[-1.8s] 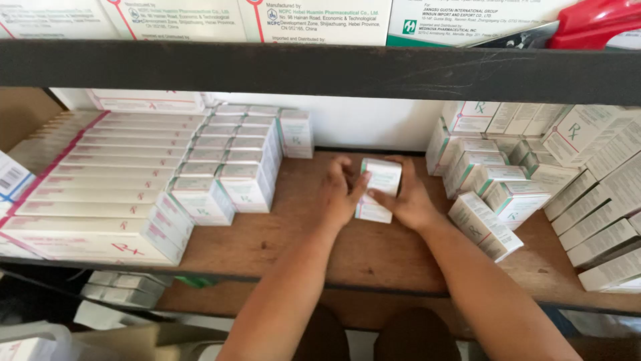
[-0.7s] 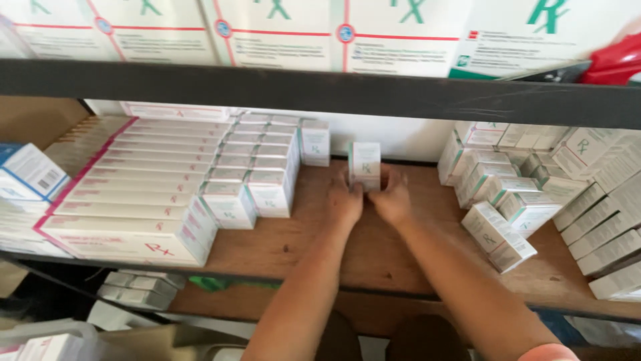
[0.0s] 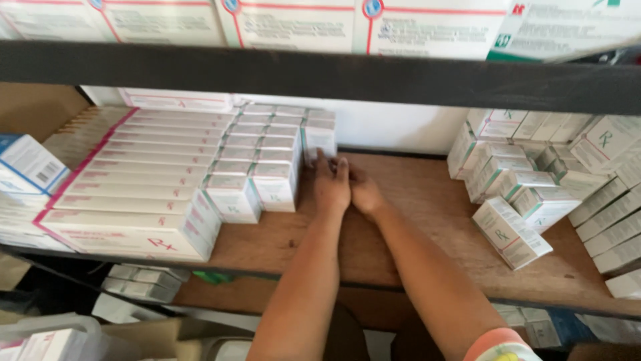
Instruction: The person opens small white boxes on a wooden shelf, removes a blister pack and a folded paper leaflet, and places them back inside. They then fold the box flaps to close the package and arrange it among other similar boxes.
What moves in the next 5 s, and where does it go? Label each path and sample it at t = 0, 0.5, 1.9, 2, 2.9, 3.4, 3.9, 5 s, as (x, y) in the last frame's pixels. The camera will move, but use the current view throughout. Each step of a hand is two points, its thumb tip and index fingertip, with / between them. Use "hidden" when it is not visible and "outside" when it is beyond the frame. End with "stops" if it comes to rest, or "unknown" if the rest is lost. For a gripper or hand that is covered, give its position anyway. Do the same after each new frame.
small white Rx box with green trim: (319, 141) (328, 138) (360, 151) stops
small white Rx box with green trim: (511, 233) (511, 233) (487, 232) (473, 226) (401, 181) (391, 179) (388, 183) (393, 186)
left hand: (345, 160)/(317, 149) (349, 163)/(318, 146) (475, 225)/(461, 203) (467, 220)/(455, 195) (415, 197)/(389, 156) (393, 193)/(400, 159) (396, 198)/(403, 165) (391, 205)/(403, 164)
right hand: (340, 175)/(334, 161) (337, 180)/(335, 163) (501, 266)/(527, 242) (482, 261)/(503, 237) (404, 191)/(414, 171) (407, 182)/(408, 160) (403, 191)/(411, 158) (426, 186)/(430, 162)

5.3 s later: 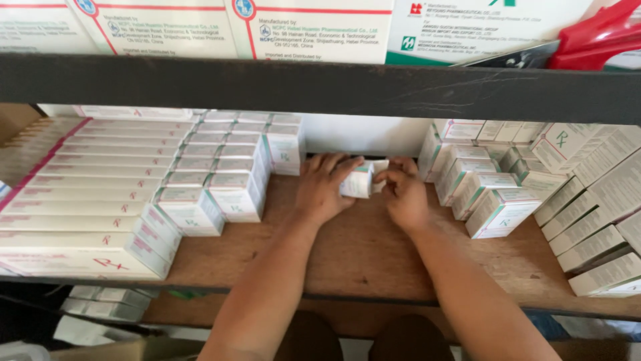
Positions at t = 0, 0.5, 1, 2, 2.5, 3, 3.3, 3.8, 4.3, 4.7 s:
small white Rx box with green trim: (355, 180) (356, 184) (359, 183) (340, 175) (321, 175) stops
white plastic blister tray: hidden hidden hidden (387, 169) (378, 199) (375, 202) (375, 202) (367, 194) (363, 194) (358, 190)
folded white paper leaflet: hidden hidden hidden (401, 166) (379, 184) (378, 187) (380, 187) (394, 185) (382, 195) hidden
small glass vial with blue cap: hidden hidden hidden hidden hidden (374, 215) (373, 216) (366, 203) (364, 203) (359, 200)
left hand: (351, 199)/(360, 160) (354, 196)/(356, 163) (360, 205)/(362, 159) (348, 195)/(336, 153) (380, 192)/(376, 155) (378, 197)/(368, 171) (385, 203)/(369, 186) (368, 177)/(362, 176) (362, 179)/(354, 180) (352, 172)/(347, 178)
right hand: (392, 185)/(380, 178) (373, 192)/(373, 184) (378, 186)/(376, 188) (400, 164)/(402, 160) (385, 178)/(382, 172) (383, 183)/(377, 178) (389, 172)/(381, 173) (396, 170)/(397, 167) (392, 168)/(392, 164) (373, 195)/(365, 184)

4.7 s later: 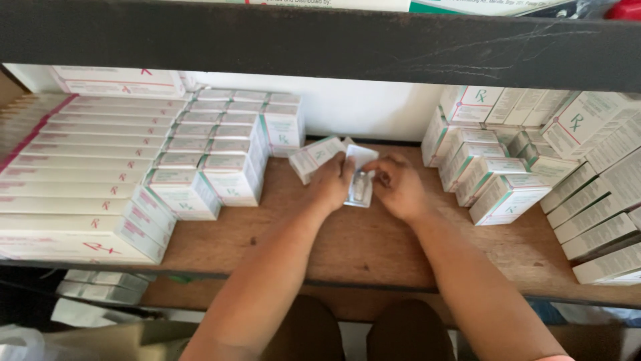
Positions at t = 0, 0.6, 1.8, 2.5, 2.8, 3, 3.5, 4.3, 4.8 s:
white plastic blister tray: (359, 176) (361, 171) (357, 173) (360, 182) (361, 190) (362, 198) (362, 196) (361, 192) (364, 188)
small glass vial with blue cap: (360, 187) (367, 179) (363, 179) (360, 194) (362, 199) (364, 204) (363, 202) (364, 200) (366, 197)
left hand: (353, 158)/(348, 164) (349, 152)/(352, 156) (345, 155)/(348, 155) (350, 161)/(352, 161) (358, 165)/(355, 164) (362, 171)/(357, 168) (363, 173)/(361, 175) (357, 163)/(357, 163) (358, 161)/(357, 168)
right hand: (374, 181)/(366, 170) (373, 174)/(375, 163) (359, 190)/(363, 165) (363, 184)/(355, 154) (368, 178)/(363, 161) (372, 175)/(371, 167) (377, 175)/(370, 164) (366, 183)/(368, 171) (378, 172)/(383, 155)

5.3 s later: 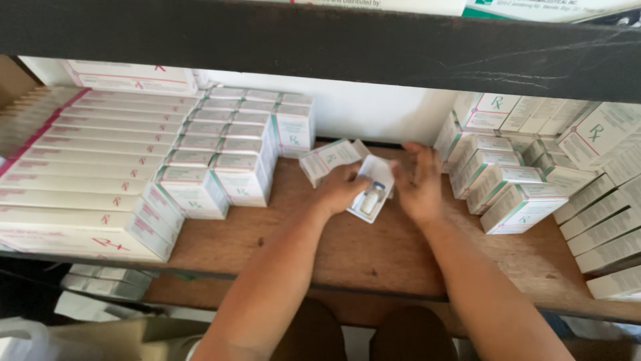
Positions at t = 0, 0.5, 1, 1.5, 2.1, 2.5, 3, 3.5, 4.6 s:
folded white paper leaflet: (391, 178) (393, 174) (404, 159) (399, 166) (395, 162) (394, 170) (395, 165) (397, 179) (383, 183)
left hand: (369, 181)/(371, 174) (368, 183)/(372, 179) (374, 190)/(377, 179) (375, 188)/(371, 158) (373, 188)/(376, 171) (374, 185)/(370, 166) (373, 183)/(370, 171) (379, 178)/(370, 171) (371, 167)/(366, 158)
right hand: (392, 168)/(406, 147) (394, 176)/(394, 152) (423, 154)/(420, 151) (415, 157)/(405, 162) (414, 156)/(401, 158) (407, 171)/(400, 154) (417, 165)/(405, 146) (401, 166)/(408, 150) (391, 175)/(389, 161)

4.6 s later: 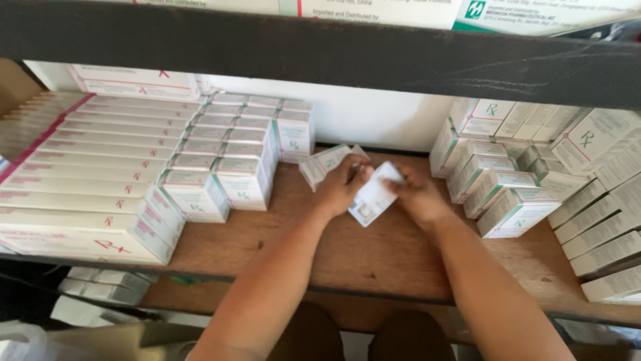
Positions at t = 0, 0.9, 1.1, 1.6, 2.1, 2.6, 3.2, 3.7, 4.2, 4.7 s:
small white Rx box with green trim: (327, 165) (316, 169) (319, 185) (323, 191) (324, 188) (347, 179) (357, 166) (370, 168) (372, 190) (379, 190)
white plastic blister tray: (375, 196) (393, 173) (405, 164) (388, 183) (392, 174) (403, 160) (383, 159) (385, 166) hidden hidden
folded white paper leaflet: (382, 187) (404, 168) (413, 162) (399, 177) (405, 166) (416, 156) (401, 165) (397, 170) (392, 158) (394, 157)
small glass vial with blue cap: (367, 211) (381, 184) (390, 173) (377, 197) (383, 183) hidden hidden hidden hidden hidden
left hand: (370, 171)/(365, 162) (351, 160)/(349, 153) (353, 177)/(336, 161) (352, 158)/(344, 163) (351, 153)/(339, 160) (373, 176)/(366, 164) (338, 149)/(347, 140) (359, 160)/(361, 154) (358, 160)/(359, 160) (367, 167)/(370, 156)
right hand: (389, 178)/(387, 165) (401, 172)/(398, 167) (417, 162)/(413, 158) (397, 174)/(394, 169) (403, 172)/(409, 163) (417, 161)/(430, 145) (402, 172)/(415, 157) (387, 177)/(396, 156) (387, 174)/(414, 146) (403, 168)/(419, 139)

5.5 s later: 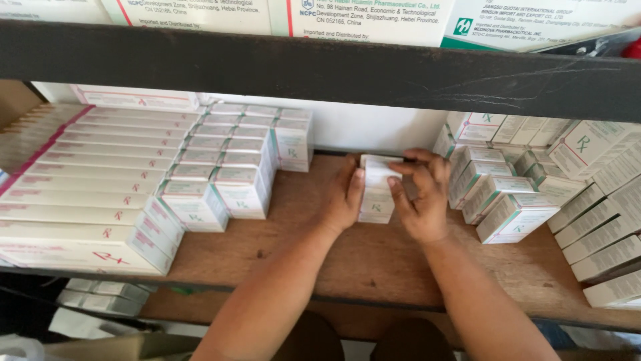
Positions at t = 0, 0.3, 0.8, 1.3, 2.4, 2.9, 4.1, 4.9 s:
folded white paper leaflet: (382, 171) (380, 170) (380, 172) (380, 174) (394, 174) (399, 172) (397, 172) hidden
left hand: (361, 172)/(367, 161) (362, 172)/(365, 154) (360, 173)/(368, 159) (360, 173)/(368, 161) (366, 174)/(368, 158) (373, 175)/(372, 172) (377, 178)/(371, 172) (380, 182)/(378, 169)
right hand: (393, 178)/(393, 167) (391, 182)/(392, 173) (389, 185)/(388, 176) (382, 189)/(382, 171) (393, 178)/(398, 160) (414, 169)/(407, 157) (401, 179)/(401, 159) (402, 177)/(421, 151)

